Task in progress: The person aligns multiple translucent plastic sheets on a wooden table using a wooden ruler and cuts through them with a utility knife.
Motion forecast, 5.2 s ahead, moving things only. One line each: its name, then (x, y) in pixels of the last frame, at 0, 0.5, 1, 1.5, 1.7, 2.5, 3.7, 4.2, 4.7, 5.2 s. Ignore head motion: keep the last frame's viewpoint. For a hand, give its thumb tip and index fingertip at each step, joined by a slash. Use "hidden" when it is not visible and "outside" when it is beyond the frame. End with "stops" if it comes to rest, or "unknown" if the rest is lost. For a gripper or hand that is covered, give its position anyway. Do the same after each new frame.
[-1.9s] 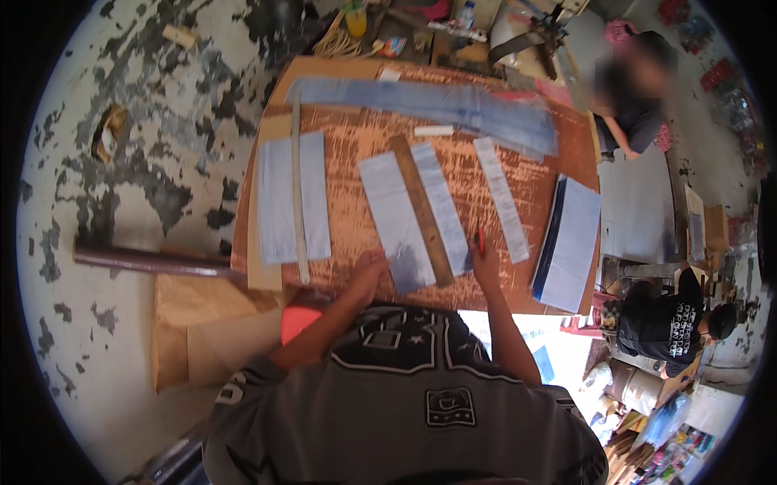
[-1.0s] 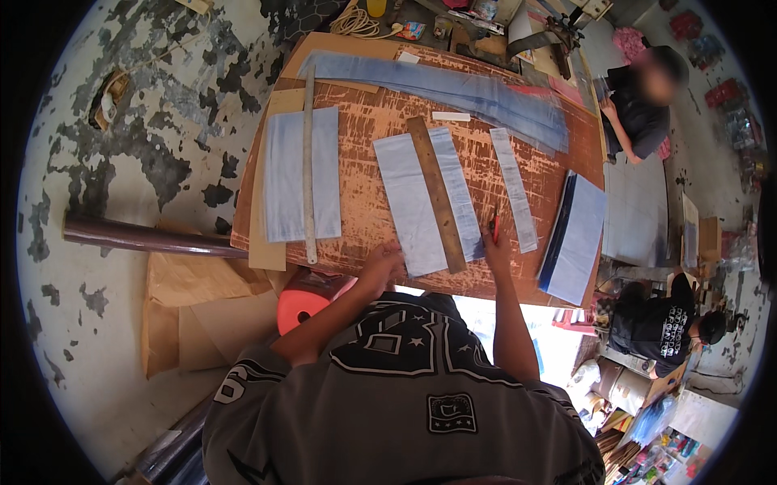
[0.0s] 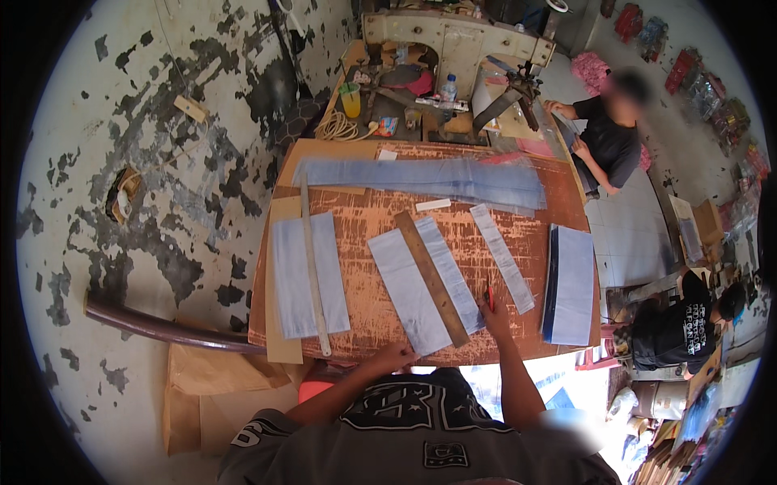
red utility knife: (490, 295) (484, 297) (485, 297) (483, 298) (483, 299) (480, 301) (518, 323) (512, 314) (471, 287) (422, 232)
left hand: (417, 357)/(411, 359) (417, 302)/(405, 310) (433, 287)/(414, 267) (443, 299)/(423, 261) (443, 303)/(424, 265) (440, 308)/(421, 267) (436, 313)/(411, 270) (440, 315)/(416, 271) (444, 316)/(418, 273) (440, 321)/(422, 276)
right hand: (477, 301)/(480, 299) (475, 302)/(479, 296) (476, 303)/(479, 298) (476, 302)/(480, 298) (475, 303)/(479, 299) (473, 304)/(476, 303) (513, 328)/(514, 325) (510, 317)/(507, 319) (470, 285)/(471, 296) (417, 234)/(428, 242)

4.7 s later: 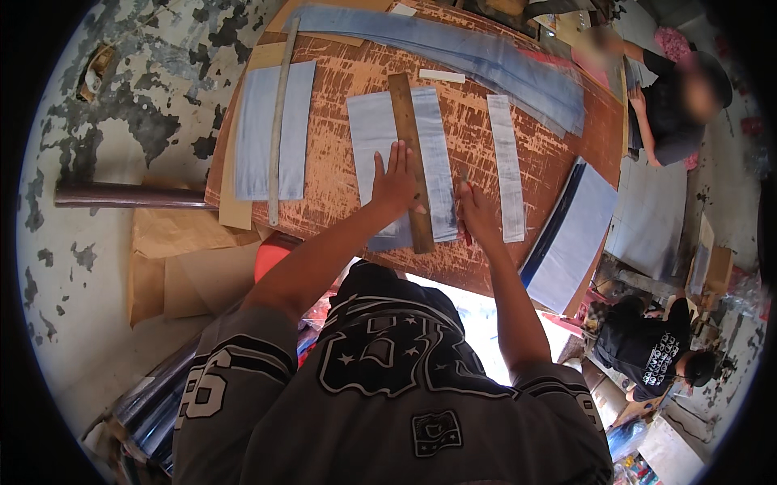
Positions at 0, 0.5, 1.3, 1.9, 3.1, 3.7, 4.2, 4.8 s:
red utility knife: (464, 188) (427, 104) (421, 105) (429, 158) (438, 250) (439, 266) (482, 259) (472, 216)
right hand: (463, 185)/(460, 198) (420, 104)/(432, 118) (414, 109)/(427, 119) (423, 161)/(435, 170) (432, 253)/(442, 255) (436, 271)/(443, 270) (478, 262)/(480, 268) (461, 219)/(470, 218)

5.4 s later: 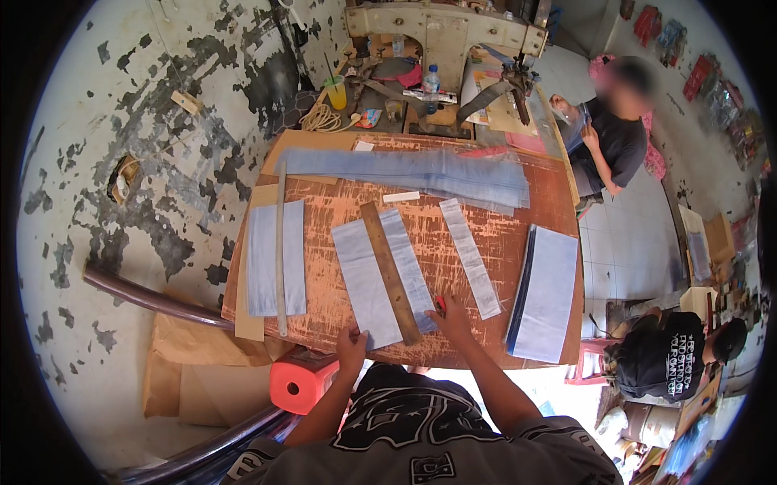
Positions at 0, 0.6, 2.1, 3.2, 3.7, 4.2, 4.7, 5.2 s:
red utility knife: (441, 303) (447, 302) (455, 294) (456, 297) (455, 298) (453, 299) (458, 291) (398, 229)
left hand: (366, 332)/(360, 324) (367, 333)/(366, 325) (372, 337)/(368, 334) (394, 291)/(378, 239) (389, 292)/(376, 240) (389, 292)/(375, 240) (394, 294)/(376, 239) (400, 295)/(380, 245)
right hand: (429, 311)/(443, 302) (434, 307)/(443, 305) (439, 303)/(444, 306) (440, 301)/(445, 308) (441, 301)/(447, 311) (440, 299)/(446, 309) (448, 291)/(451, 298) (393, 231)/(405, 239)

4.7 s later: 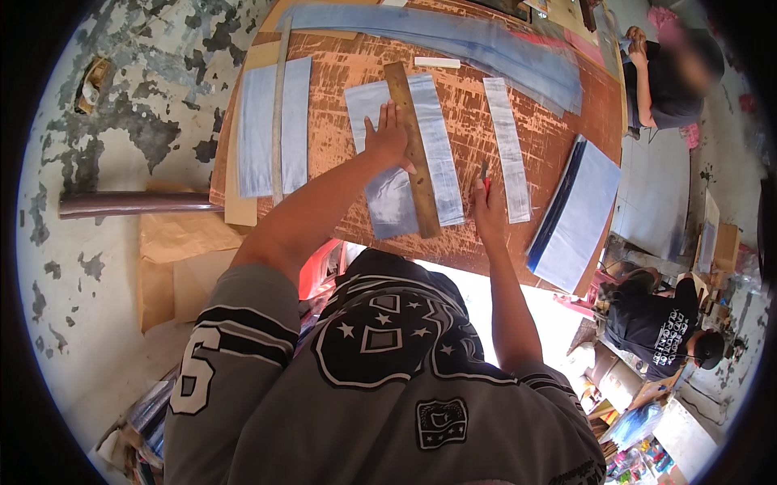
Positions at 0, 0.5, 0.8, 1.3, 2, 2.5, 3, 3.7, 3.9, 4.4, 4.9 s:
red utility knife: (486, 183) (424, 99) (412, 90) (420, 105) (444, 222) (449, 256) (469, 225) (458, 172) (454, 165) (456, 171) (462, 166)
right hand: (475, 182)/(475, 189) (418, 101)/(430, 112) (408, 89)/(422, 99) (412, 109)/(426, 116) (438, 225)/(449, 229) (445, 258)/(454, 262) (461, 229)/(472, 234) (454, 175)/(461, 180) (448, 169)/(457, 172) (445, 177)/(459, 172) (450, 173)/(462, 172)

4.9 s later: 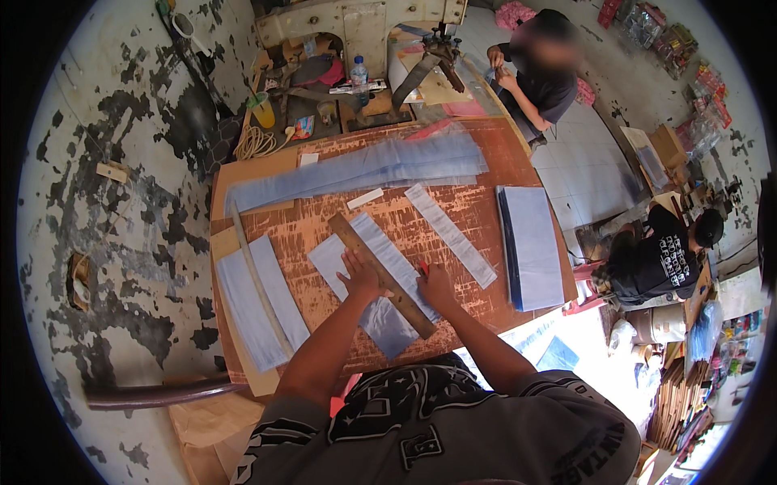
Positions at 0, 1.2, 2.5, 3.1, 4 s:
red utility knife: (425, 268) (390, 241) (398, 276) (453, 339) (443, 263)
right hand: (419, 279)/(428, 273) (387, 245)/(397, 247) (396, 281)/(407, 279) (450, 344)/(461, 341) (443, 270)/(452, 265)

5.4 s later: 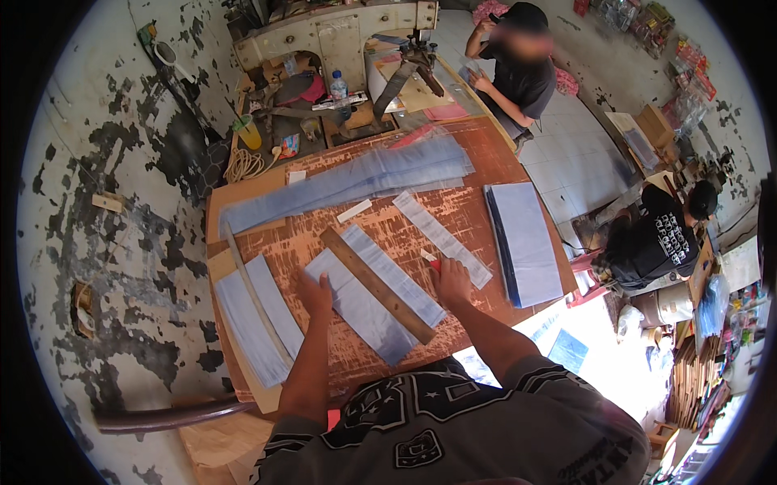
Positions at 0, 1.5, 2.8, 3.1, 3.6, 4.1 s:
left hand: (325, 274)/(300, 267) (314, 281)/(304, 278) stops

